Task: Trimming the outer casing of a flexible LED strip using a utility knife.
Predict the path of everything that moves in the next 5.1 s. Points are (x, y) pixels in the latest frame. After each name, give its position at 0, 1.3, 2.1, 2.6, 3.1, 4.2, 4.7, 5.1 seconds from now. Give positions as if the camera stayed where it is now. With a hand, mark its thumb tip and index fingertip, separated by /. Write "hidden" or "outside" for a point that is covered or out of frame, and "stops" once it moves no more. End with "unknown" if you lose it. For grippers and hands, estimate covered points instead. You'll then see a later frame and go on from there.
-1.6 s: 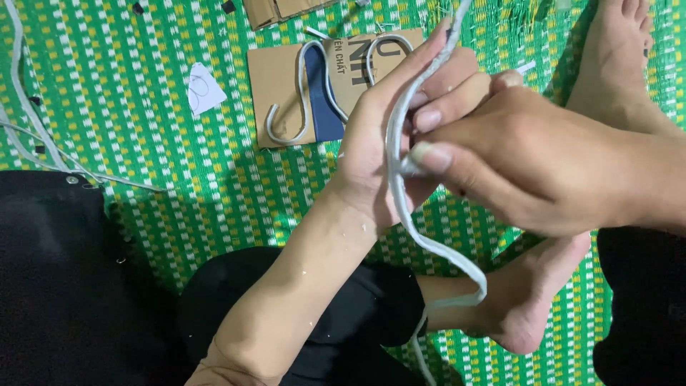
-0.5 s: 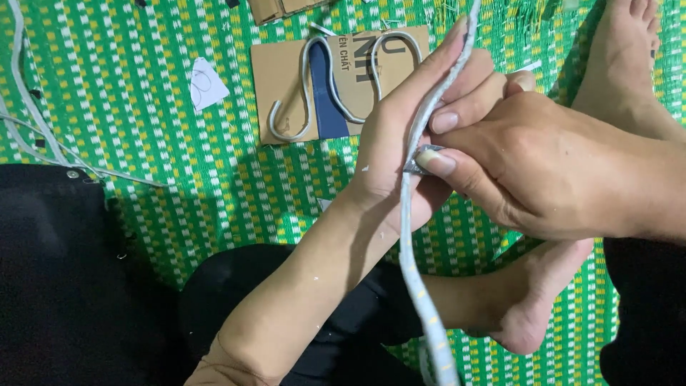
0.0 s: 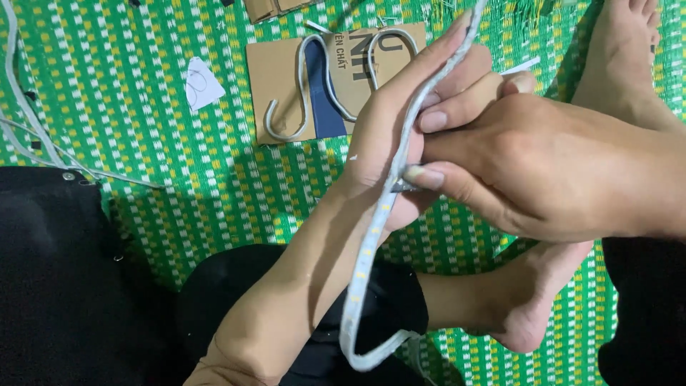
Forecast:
white flexible LED strip: (396, 174) (404, 170) (403, 171) (406, 149) (400, 153) (382, 166) (394, 173) (393, 174)
orange and black utility knife: (407, 182) (407, 152) (419, 146) (466, 152) (486, 141) (455, 175) (416, 153) (412, 148)
left hand: (457, 22)/(427, 103) (445, 32)/(419, 102) (439, 32)/(416, 94) (358, 15)/(385, 70) (383, 15)/(406, 84) (418, 14)/(407, 93) (427, 20)/(424, 97) (421, 18)/(418, 98)
right hand: (443, 177)/(440, 189) (433, 158)/(453, 180) (432, 163)/(456, 194) (417, 194)/(450, 188) (438, 208)/(439, 181) (438, 152)/(452, 199) (435, 157)/(451, 197) (427, 160)/(447, 188)

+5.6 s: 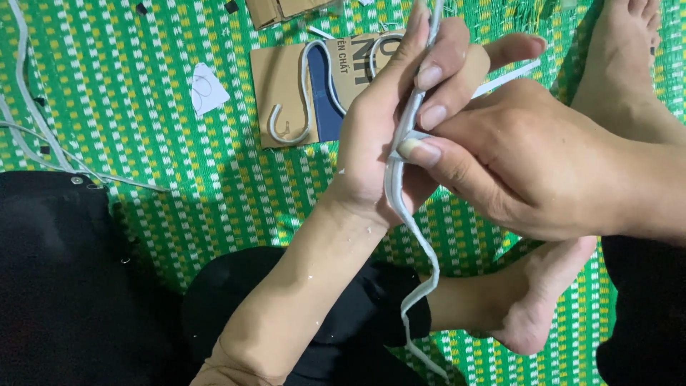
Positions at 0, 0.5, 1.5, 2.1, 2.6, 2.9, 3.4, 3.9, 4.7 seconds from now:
white flexible LED strip: (396, 172) (394, 168) (400, 170) (404, 168) (393, 161) (398, 143) (412, 134) (371, 150) (417, 153)
orange and black utility knife: (407, 145) (404, 135) (405, 151) (410, 158) (481, 137) (480, 133) (499, 121) (474, 166) (454, 173)
left hand: (409, 13)/(426, 89) (403, 7)/(427, 82) (412, 2)/(417, 87) outside/(425, 80) outside/(420, 79) (386, 3)/(418, 72) (376, 29)/(433, 77) (385, 13)/(403, 102) (415, 6)/(479, 76)
right hand: (423, 157)/(438, 188) (432, 143)/(458, 165) (428, 152)/(444, 180) (435, 151)/(458, 184) (425, 188)/(429, 157) (419, 180)/(432, 175) (426, 167)/(463, 165) (461, 116)/(473, 187) (449, 134)/(466, 186)

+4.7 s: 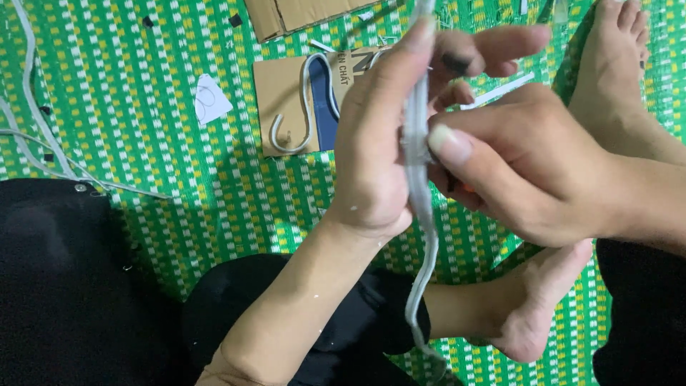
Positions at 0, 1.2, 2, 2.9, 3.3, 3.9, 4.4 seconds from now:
white flexible LED strip: (416, 161) (383, 171) (394, 179) (371, 184) (383, 197) (374, 222) (386, 236)
orange and black utility knife: (450, 180) (456, 190) (450, 179) (472, 225) (460, 213) (521, 203) (501, 268)
left hand: (413, 33)/(470, 93) (329, 41)/(371, 134) (359, 57)/(382, 124) (322, 137)/(369, 174) (361, 163)/(391, 171) (353, 185)/(379, 216) (349, 211)/(383, 202)
right hand: (445, 144)/(462, 193) (433, 136)/(460, 223) (425, 121)/(444, 200) (392, 210)/(414, 230) (386, 193)/(410, 220) (412, 178)/(453, 210) (440, 327)/(445, 302)

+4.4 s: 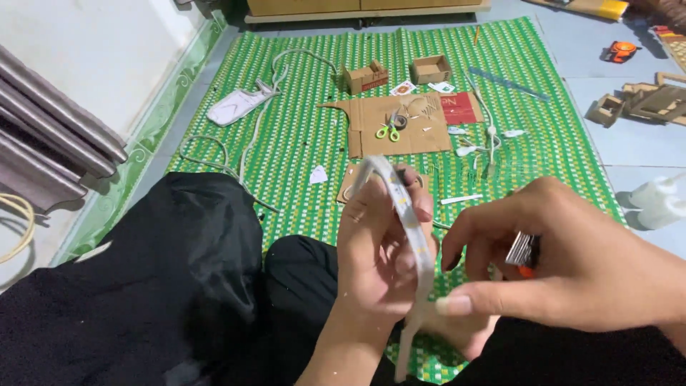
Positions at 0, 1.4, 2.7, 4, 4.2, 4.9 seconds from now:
white flexible LED strip: (407, 214) (381, 191) (388, 192) (388, 187) (390, 190) (396, 186)
orange and black utility knife: (523, 255) (501, 323) (519, 192) (469, 166) (468, 165) (451, 197)
left hand: (372, 186)/(407, 180) (329, 142)/(387, 192) (400, 117)/(434, 127) (435, 90)/(424, 156) (438, 94)/(411, 151) (461, 106)/(420, 149)
right hand: (456, 308)/(460, 286) (405, 290)/(418, 333) (525, 206)/(512, 213) (468, 190)/(484, 192) (469, 190)/(475, 187) (465, 221)/(474, 227)

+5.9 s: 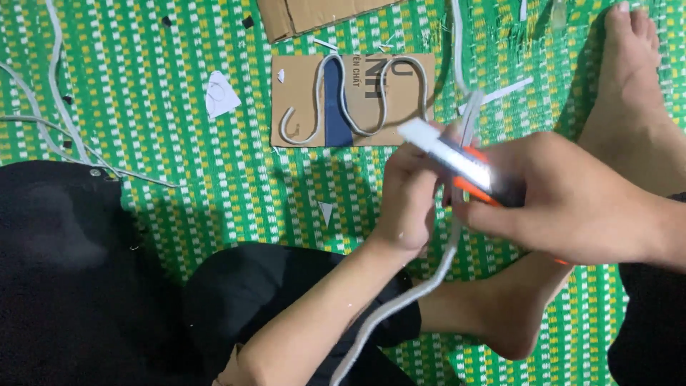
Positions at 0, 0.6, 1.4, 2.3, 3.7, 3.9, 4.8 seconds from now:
white flexible LED strip: (457, 204) (438, 186) (403, 168) (442, 155) (426, 179) (418, 177) (411, 176)
orange and black utility knife: (472, 174) (483, 166) (457, 212) (474, 199) (479, 172) (473, 177) (465, 167)
left hand: (450, 142)/(466, 147) (450, 116)/(519, 113) (403, 103)/(416, 149) (440, 103)/(468, 137) (432, 113)/(470, 140) (427, 98)/(448, 154) (424, 106)/(441, 138)
right hand: (477, 223)/(472, 221) (445, 220)/(464, 235) (447, 234)/(441, 231) (465, 230)/(469, 221) (480, 188)/(517, 234) (471, 194)/(506, 231) (462, 182)/(492, 225)

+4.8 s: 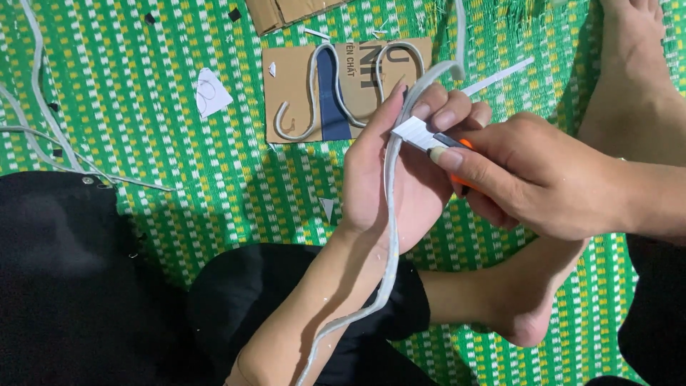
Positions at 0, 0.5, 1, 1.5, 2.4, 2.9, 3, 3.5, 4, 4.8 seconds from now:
white flexible LED strip: (390, 166) (389, 165) (392, 159) (399, 150) (517, 81) outside (371, 18) (362, 27) (334, 46) (352, 75)
orange and black utility knife: (450, 150) (449, 149) (462, 159) (449, 164) (567, 24) (472, 82) (464, 68) (470, 53) (410, 105) (384, 98)
left hand: (399, 87)/(419, 123) (401, 79)/(412, 124) (388, 82)/(411, 117) (358, 80)/(383, 102) (480, 118)/(494, 147) outside/(382, 1) outside/(377, 6) outside outside outside/(344, 21)
right hand: (448, 166)/(483, 209) (446, 166)/(485, 217) (441, 165)/(477, 213) (411, 179)/(425, 196) (525, 3)/(527, 35) (435, 133)/(453, 134) (434, 113)/(438, 121) (426, 114)/(446, 113) (379, 100)/(367, 123) (385, 86)/(404, 134)

